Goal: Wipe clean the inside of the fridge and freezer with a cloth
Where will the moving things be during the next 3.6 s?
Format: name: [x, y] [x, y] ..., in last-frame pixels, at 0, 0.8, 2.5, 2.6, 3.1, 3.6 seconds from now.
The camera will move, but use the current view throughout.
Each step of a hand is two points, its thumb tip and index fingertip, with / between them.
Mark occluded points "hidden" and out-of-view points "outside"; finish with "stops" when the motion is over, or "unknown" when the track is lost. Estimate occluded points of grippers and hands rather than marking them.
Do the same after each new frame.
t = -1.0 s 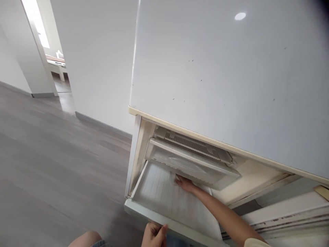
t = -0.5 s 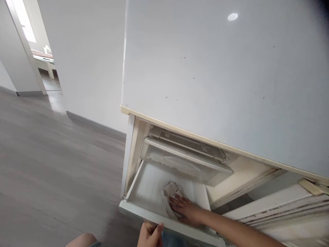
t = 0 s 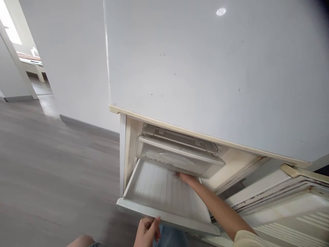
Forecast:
white cleaning cloth: [176, 176] [168, 207] [160, 203] [156, 200] hidden hidden
left hand: [158, 214]/[161, 239] [159, 215]/[161, 237] [150, 215]/[147, 231] [142, 214]/[143, 226] [146, 209]/[144, 222] [148, 203]/[147, 217]
right hand: [176, 173]/[174, 170] [164, 211]/[163, 219] [152, 216]/[148, 206] [149, 210]/[145, 203] unknown

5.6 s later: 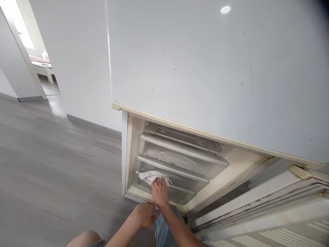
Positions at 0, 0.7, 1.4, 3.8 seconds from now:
white cleaning cloth: [154, 178] [174, 179] [203, 189] hidden
translucent freezer drawer: [164, 192] [164, 192] [161, 182] [159, 190]
right hand: [152, 186]/[148, 179] [171, 187]/[167, 181] [187, 187]/[196, 184] unknown

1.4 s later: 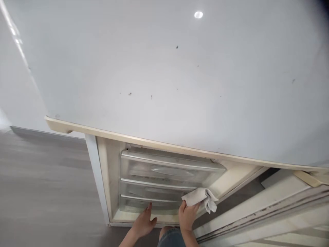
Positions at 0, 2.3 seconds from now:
translucent freezer drawer: [155, 205] [154, 222]
left hand: [155, 219]/[150, 204] outside/[110, 236]

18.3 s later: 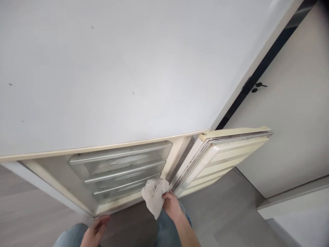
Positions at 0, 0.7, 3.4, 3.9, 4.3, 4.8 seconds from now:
white cleaning cloth: [155, 195] [172, 190] hidden [219, 177] [207, 169] outside
cream ribbed freezer door: [218, 161] [218, 161] [218, 183] [238, 212] [236, 229] [233, 226]
left hand: [114, 219]/[117, 217] [169, 171]/[169, 170] [258, 142]/[245, 144] [256, 155]/[250, 158] [258, 162]/[245, 168] [262, 167]/[245, 170]
right hand: [163, 198]/[158, 192] [194, 196]/[184, 185] unknown

